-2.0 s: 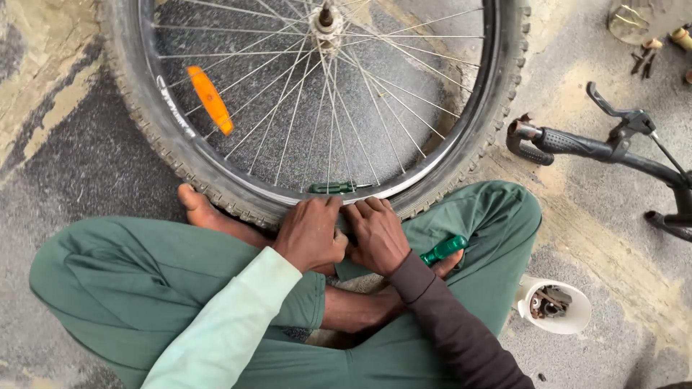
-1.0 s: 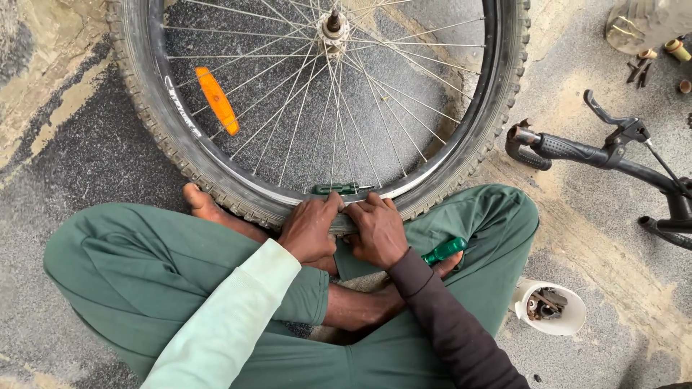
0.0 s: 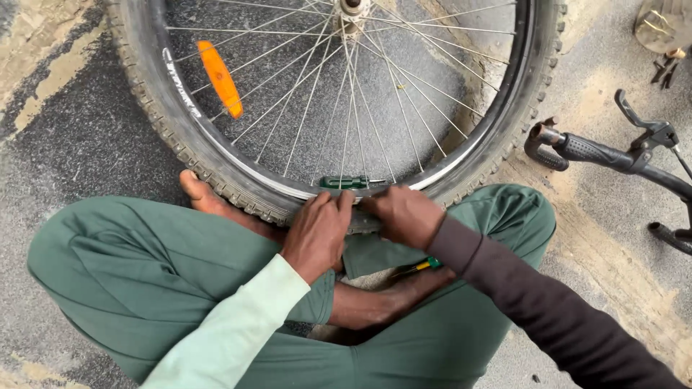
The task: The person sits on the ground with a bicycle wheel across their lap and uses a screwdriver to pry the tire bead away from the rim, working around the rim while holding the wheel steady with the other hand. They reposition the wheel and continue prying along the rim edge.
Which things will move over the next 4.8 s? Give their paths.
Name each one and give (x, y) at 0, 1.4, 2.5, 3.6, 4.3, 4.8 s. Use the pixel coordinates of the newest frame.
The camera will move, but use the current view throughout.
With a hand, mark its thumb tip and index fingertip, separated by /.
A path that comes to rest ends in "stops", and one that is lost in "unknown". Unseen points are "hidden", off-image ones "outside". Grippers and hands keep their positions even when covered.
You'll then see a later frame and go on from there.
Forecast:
bicycle wheel with knobby tire and orange reflector: (350, 15) outside outside (340, 8) outside outside
left hand: (332, 239)/(341, 209) (303, 224)/(317, 195) (323, 241)/(327, 205) (327, 222)/(325, 224) (286, 234)/(299, 202) (326, 244)/(322, 172)
right hand: (386, 238)/(368, 210) (384, 217)/(381, 207) (468, 202)/(445, 164) (369, 232)/(365, 222) (429, 228)/(396, 179) (383, 234)/(375, 192)

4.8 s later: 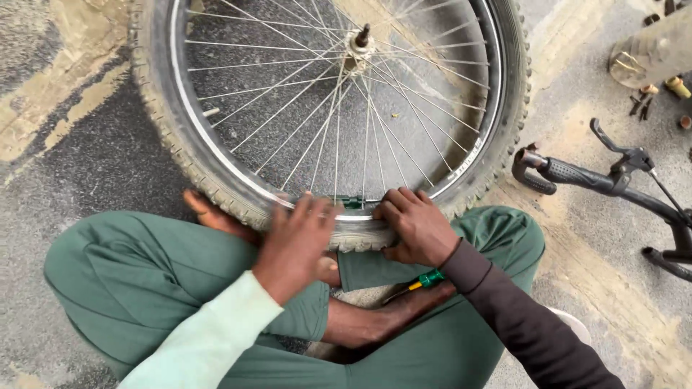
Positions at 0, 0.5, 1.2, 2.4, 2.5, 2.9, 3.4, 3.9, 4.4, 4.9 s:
bicycle wheel with knobby tire and orange reflector: (358, 52) (355, 49) (356, 44) (360, 49) (372, 57) (359, 44) (357, 48) (361, 45) (353, 41) (362, 44)
left hand: (334, 261)/(332, 194) (339, 232)/(343, 227) (302, 234)/(311, 204) (337, 222)/(335, 216) (332, 226)/(334, 216) (292, 231)/(297, 190) (332, 227)/(336, 213) (331, 228)/(334, 219) (319, 248)/(334, 206) (363, 233)/(367, 215)
right hand: (387, 254)/(379, 214) (386, 257)/(380, 222) (406, 244)/(396, 191) (367, 238)/(366, 221) (362, 239)/(364, 216) (411, 249)/(386, 201) (383, 244)/(371, 210) (383, 235)/(373, 215) (416, 225)/(397, 199) (389, 242)/(381, 216)

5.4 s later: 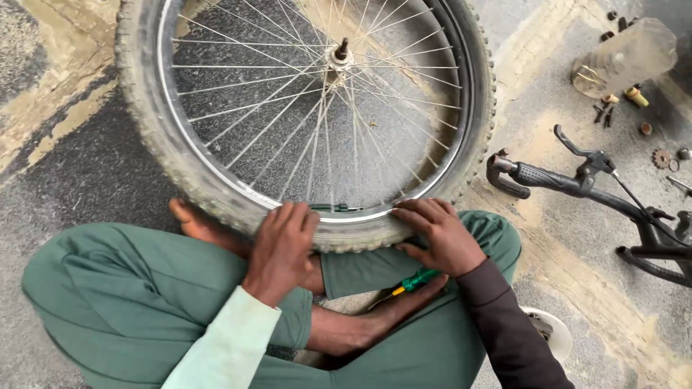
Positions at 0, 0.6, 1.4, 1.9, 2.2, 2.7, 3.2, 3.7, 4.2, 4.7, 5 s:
bicycle wheel with knobby tire and orange reflector: (337, 65) (347, 66) (347, 61) (343, 58) (351, 61) (348, 61) (342, 59) (343, 58) (347, 61) (350, 62) (354, 61)
left hand: (302, 256)/(312, 222) (348, 260)/(346, 222) (319, 236)/(326, 220) (290, 241)/(298, 203) (332, 251)/(345, 215) (328, 246)/(331, 228) (325, 248)/(329, 219) (326, 254)/(336, 216) (335, 237)/(338, 228) (334, 235)/(336, 224) (323, 245)/(332, 214)
right hand: (404, 250)/(394, 208) (389, 255)/(384, 220) (368, 252)/(369, 215) (414, 243)/(395, 201) (386, 247)/(377, 208) (379, 241)/(374, 224) (391, 252)/(387, 204) (403, 240)/(388, 205) (385, 243)/(381, 220) (378, 248)/(379, 213) (410, 245)/(403, 204)

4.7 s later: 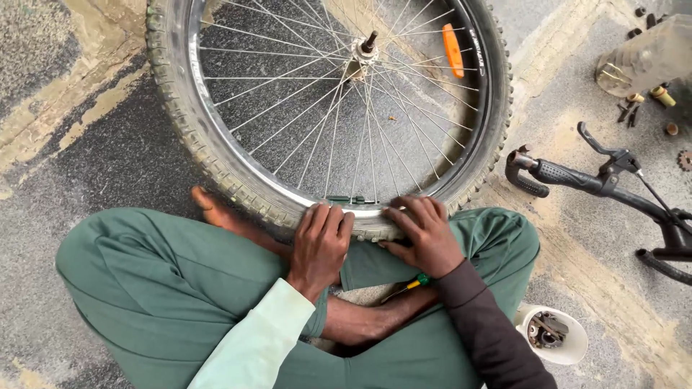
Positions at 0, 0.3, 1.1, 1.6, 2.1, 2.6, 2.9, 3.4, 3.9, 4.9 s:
left hand: (342, 231)/(345, 219) (331, 241)/(341, 210) (375, 251)/(376, 218) (343, 244)/(349, 223) (324, 244)/(334, 215) (348, 245)/(350, 220) (344, 245)/(344, 232) (345, 251)/(351, 221) (349, 253)/(360, 217) (343, 253)/(352, 220)
right hand: (386, 245)/(388, 209) (418, 242)/(411, 201) (410, 245)/(408, 211) (393, 248)/(392, 209) (397, 252)/(395, 207) (377, 252)/(379, 213) (374, 245)/(376, 222) (408, 249)/(404, 205) (396, 250)/(393, 209) (389, 260)/(376, 218)

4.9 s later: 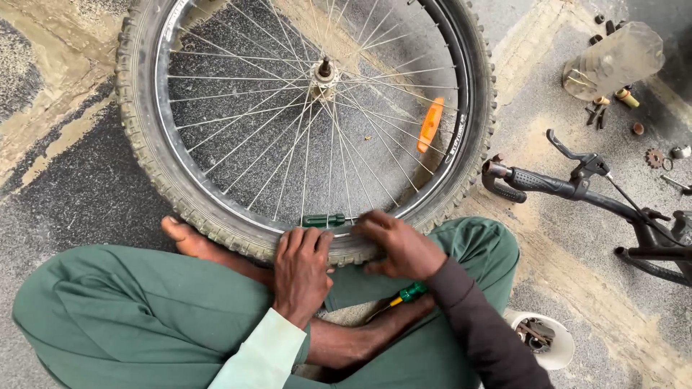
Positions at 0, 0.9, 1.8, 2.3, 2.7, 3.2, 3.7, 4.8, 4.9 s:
left hand: (323, 268)/(329, 234) (288, 268)/(299, 219) (330, 250)/(334, 241) (319, 266)/(318, 225) (334, 258)/(339, 232) (333, 247)/(330, 241) (299, 261)/(304, 224) (338, 276)/(334, 237) (337, 269)/(334, 235)
right hand: (368, 271)/(352, 230) (375, 262)/(366, 219) (358, 261)/(362, 235) (409, 254)/(393, 211) (383, 262)/(375, 227) (378, 257)/(369, 232) (398, 266)/(382, 223) (380, 255)/(370, 236) (379, 259)/(369, 234)

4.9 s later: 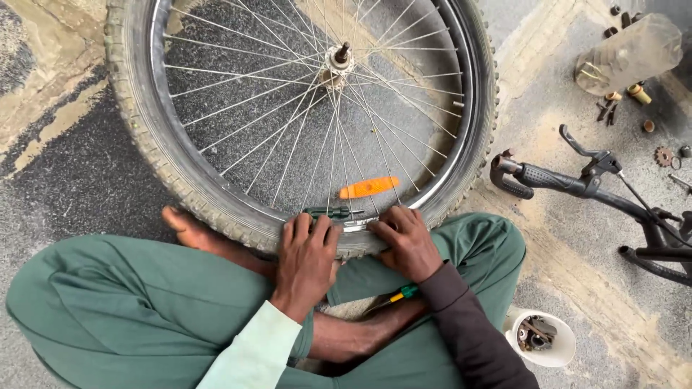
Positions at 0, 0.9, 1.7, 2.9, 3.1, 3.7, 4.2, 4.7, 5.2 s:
bicycle wheel with knobby tire and orange reflector: (337, 67) (336, 63) (336, 73) (339, 69) (341, 63) (340, 65) (330, 69) (323, 62) (329, 66)
left hand: (339, 263)/(337, 228) (301, 261)/(309, 219) (326, 248)/(335, 237) (324, 251)/(325, 242) (320, 250)/(327, 230) (316, 256)/(320, 215) (332, 260)/(333, 241) (300, 261)/(300, 217) (335, 254)/(339, 230)
right hand: (381, 252)/(372, 227) (409, 256)/(385, 212) (364, 256)/(361, 229) (376, 250)/(369, 226) (371, 258)/(370, 221) (393, 248)/(378, 211) (381, 254)/(372, 228) (416, 236)/(404, 198) (379, 252)/(370, 225)

